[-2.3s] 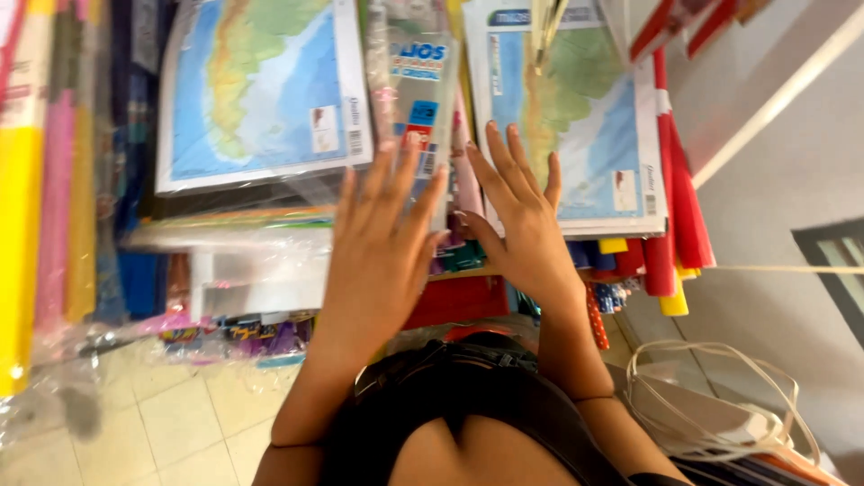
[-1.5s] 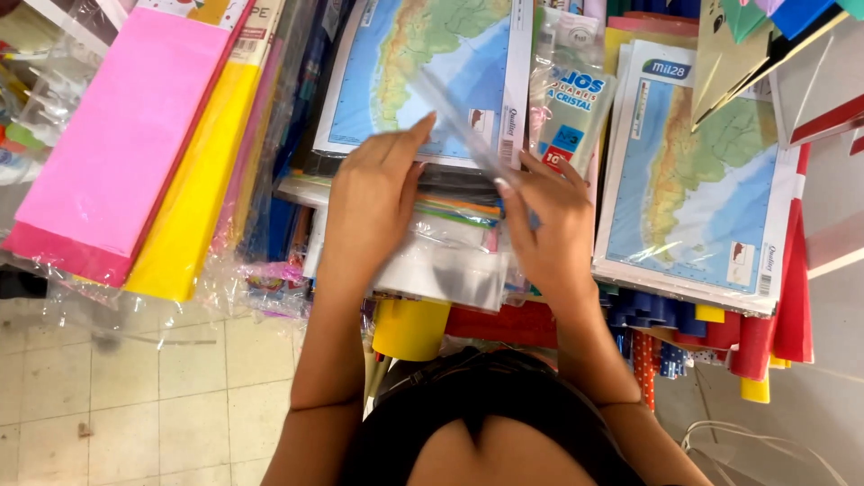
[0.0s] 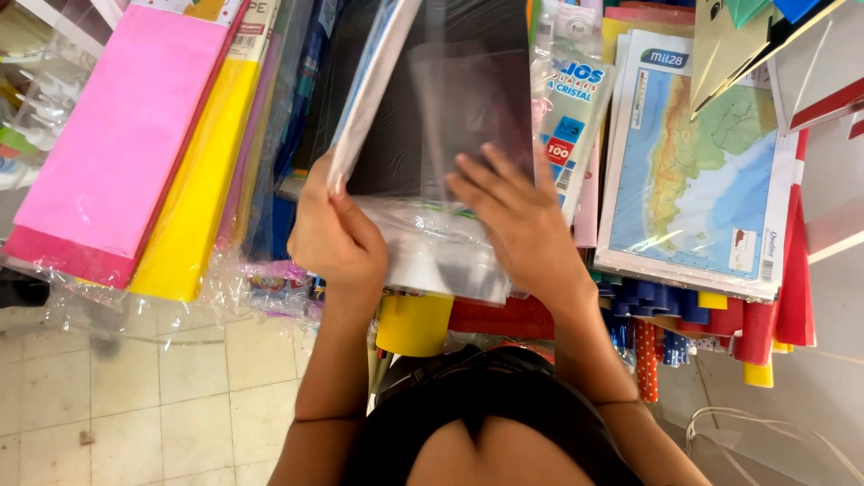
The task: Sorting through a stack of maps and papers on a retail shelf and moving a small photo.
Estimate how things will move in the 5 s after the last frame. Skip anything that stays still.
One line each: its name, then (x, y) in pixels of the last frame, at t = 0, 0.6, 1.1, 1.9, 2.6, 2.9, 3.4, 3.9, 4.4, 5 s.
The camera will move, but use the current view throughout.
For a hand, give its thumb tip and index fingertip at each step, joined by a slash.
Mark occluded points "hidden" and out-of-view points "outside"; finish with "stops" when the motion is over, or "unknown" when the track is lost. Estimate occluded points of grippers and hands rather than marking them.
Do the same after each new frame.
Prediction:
Argentina map paper pack: (374, 74) (462, 132) (468, 126) (683, 194) (700, 166) (701, 161) (695, 164) (702, 166) (702, 165) (706, 154)
left hand: (334, 192)/(339, 160) (477, 225)/(483, 219) (424, 206)/(457, 180) (641, 288)/(698, 268) (663, 280)/(686, 227) (657, 267)/(683, 225) (641, 269)/(693, 247) (641, 264)/(695, 245) (662, 273)/(692, 242) (666, 262)/(689, 230)
right hand: (469, 207)/(446, 179) (556, 198)/(571, 179) (527, 272)/(532, 212) (754, 300)/(741, 255) (703, 284)/(758, 229) (669, 277)/(786, 221) (678, 282)/(783, 223) (678, 277)/(770, 218) (687, 286)/(753, 226) (714, 270)/(761, 221)

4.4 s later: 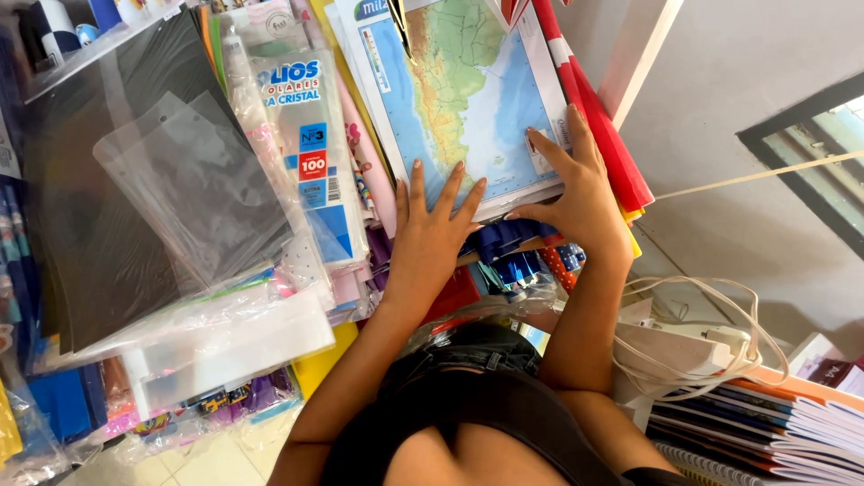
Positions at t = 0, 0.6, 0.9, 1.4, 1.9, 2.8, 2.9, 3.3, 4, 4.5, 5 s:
Argentina map paper pack: (456, 100) (450, 90) (450, 92) (433, 92) stops
clear plastic sleeve: (185, 180) (185, 180) (185, 180) (185, 180) (185, 180) (243, 174) (268, 148) (269, 164) (242, 180) stops
world map pack with black back: (151, 175) (151, 175) (151, 175) (151, 175) (151, 175) (152, 174) (152, 177) (50, 208) outside (295, 213) (391, 201)
left hand: (479, 220)/(484, 179) (476, 208)/(475, 170) (468, 208)/(473, 170) (426, 250)/(427, 222) (222, 300)/(194, 261) (216, 302)/(202, 279) (212, 302)/(206, 283) (73, 361)/(61, 346) (65, 413)/(55, 412) (297, 364)/(294, 328) (300, 295)/(221, 233)
right hand: (505, 220)/(529, 134) (519, 193)/(527, 129) (511, 199)/(528, 134) (441, 227)/(401, 170) (251, 297)/(210, 244) (271, 251)/(249, 248) (292, 231)/(278, 232) (285, 240)/(247, 244) (218, 353)/(152, 300) (401, 207)/(416, 171) (513, 198)/(501, 155)

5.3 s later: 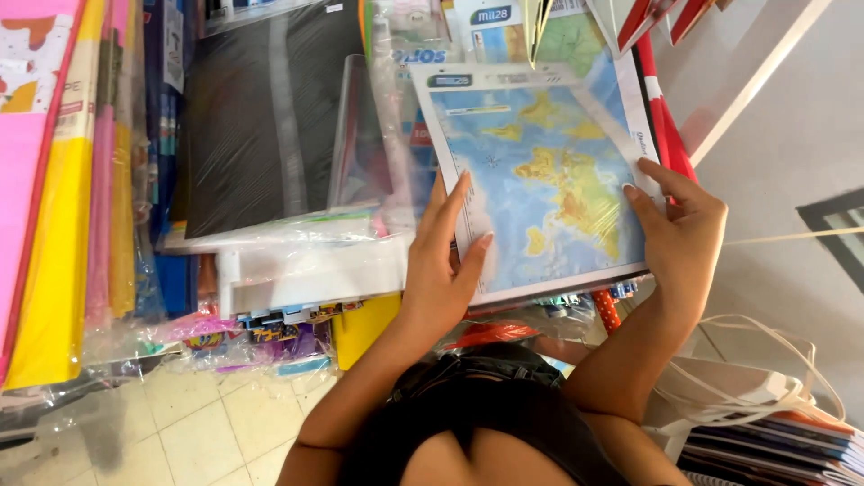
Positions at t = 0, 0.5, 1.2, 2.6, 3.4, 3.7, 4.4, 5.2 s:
clear plastic sleeve: (367, 138) (367, 138) (367, 138) (422, 111) (349, 136) (320, 144) hidden hidden
world map pack with black back: (543, 182) (557, 126) (563, 94) (535, 95) stops
world map pack with black back: (277, 119) (277, 119) (277, 119) (296, 111) (201, 124) (173, 150) (372, 162) (446, 146)
left hand: (487, 235)/(467, 174) (511, 230)/(515, 193) (519, 208)/(528, 181) (333, 213)/(302, 176) (189, 223)/(189, 212) (137, 281)/(137, 265) (324, 245)/(343, 212) (404, 250)/(367, 260)
right hand: (630, 190)/(640, 163) (580, 215)/(601, 154) (543, 210)/(558, 150) (448, 142)/(432, 135) (376, 199)/(359, 190) (325, 266)/(329, 161) (449, 162)/(449, 116) (518, 172)/(559, 114)

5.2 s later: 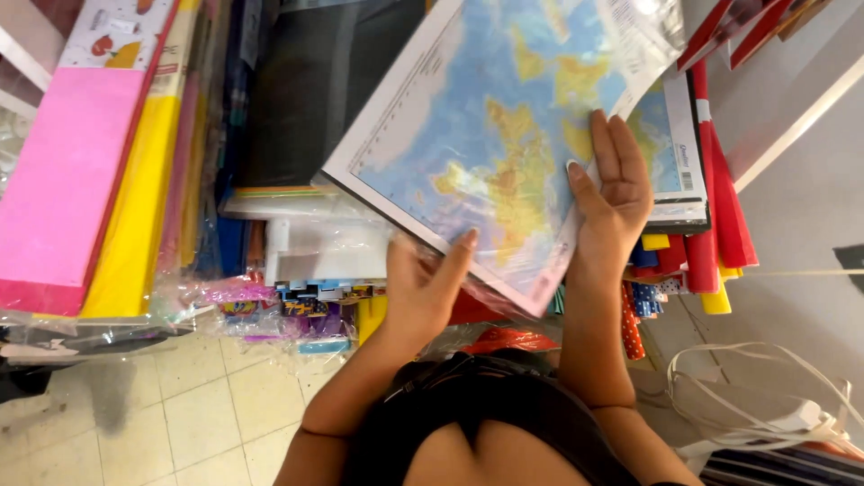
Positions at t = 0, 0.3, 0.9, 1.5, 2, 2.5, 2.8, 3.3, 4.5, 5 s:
clear plastic sleeve: hidden (396, 137) (396, 137) (396, 137) (396, 137) (396, 137) (396, 137) (396, 137) (481, 109) (453, 112)
world map pack with black back: (499, 142) (539, 188) (598, 132) (610, 109) (607, 103) (602, 105) (607, 109) (606, 95) stops
world map pack with black back: (317, 88) (317, 88) (317, 88) (317, 88) (317, 88) (317, 88) (317, 88) (317, 88) (345, 95) (336, 99)
left hand: (459, 230)/(424, 236) (464, 203)/(444, 129) (566, 199)/(524, 150) (572, 209)/(588, 187) (556, 200)/(570, 174) (570, 208)/(572, 170) (568, 226)/(565, 195) (435, 189)/(393, 120) (367, 179)/(370, 161) (323, 162)/(322, 159)
right hand: (569, 173)/(617, 120) (600, 202)/(629, 153) (609, 260)/(636, 183) (656, 200)/(643, 171) (623, 195)/(623, 170) (578, 201)/(621, 151) (570, 202)/(616, 150) (445, 234)/(467, 144) (504, 131)/(488, 111) (480, 141)/(460, 124)

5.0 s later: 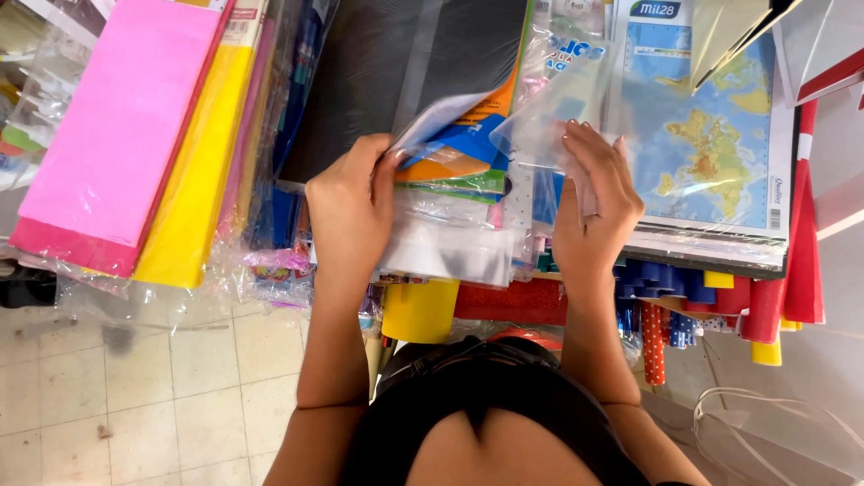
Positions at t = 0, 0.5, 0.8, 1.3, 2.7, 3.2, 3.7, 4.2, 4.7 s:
clear plastic sleeve: (551, 121) (523, 135) (463, 123) (546, 148) stops
world map pack with black back: (405, 74) (399, 69) (338, 75) (260, 94) (557, 162) (662, 228) (717, 182) (695, 139) (687, 135)
left hand: (395, 153)/(394, 150) (377, 155)/(375, 164) (305, 153)/(308, 155) (245, 206)/(242, 215) (512, 251)/(484, 206) (615, 287)/(597, 191) (661, 257)/(585, 165) (640, 226)/(693, 221) (626, 238)/(629, 196)
right hand: (574, 160)/(559, 137) (546, 185)/(522, 168) (459, 207)/(446, 155) (418, 229)/(431, 166) (593, 235)/(687, 236) (651, 296)/(812, 309) (752, 248)/(792, 221) (733, 246)/(711, 224) (708, 258)/(721, 213)

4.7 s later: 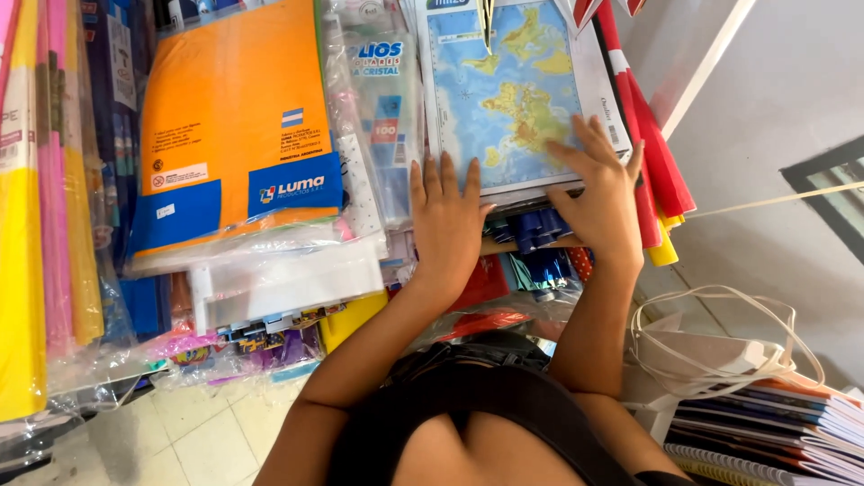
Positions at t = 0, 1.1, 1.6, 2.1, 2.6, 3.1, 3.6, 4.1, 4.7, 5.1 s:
clear plastic sleeve: (385, 149) (448, 166) (360, 180) (432, 193) (322, 256) (409, 202) (425, 232) (442, 261) (258, 395) outside
world map pack with black back: (516, 88) (521, 68) (521, 68) (521, 68) (521, 68) (521, 68) (521, 68) (521, 68) (521, 68) hidden
orange and blue Luma paper pack: (236, 128) (236, 128) (236, 128) (236, 128) (236, 128) (236, 128) (204, 144) (235, 141) (254, 124) (254, 124)
left hand: (491, 200)/(474, 163) (447, 197)/(474, 169) (284, 204)/(276, 191) (347, 204)/(360, 180) (171, 271)/(126, 250) (233, 264)/(214, 225) (172, 224)/(177, 225) (257, 268)/(232, 226) (262, 410)/(205, 378) outside
right hand: (558, 192)/(548, 148) (428, 192)/(450, 105) (434, 200)/(450, 109) (440, 228)/(445, 97) (392, 179)/(393, 172) (444, 154)/(455, 124) (458, 191)/(442, 183) (472, 218)/(465, 180) (235, 442)/(192, 428) outside

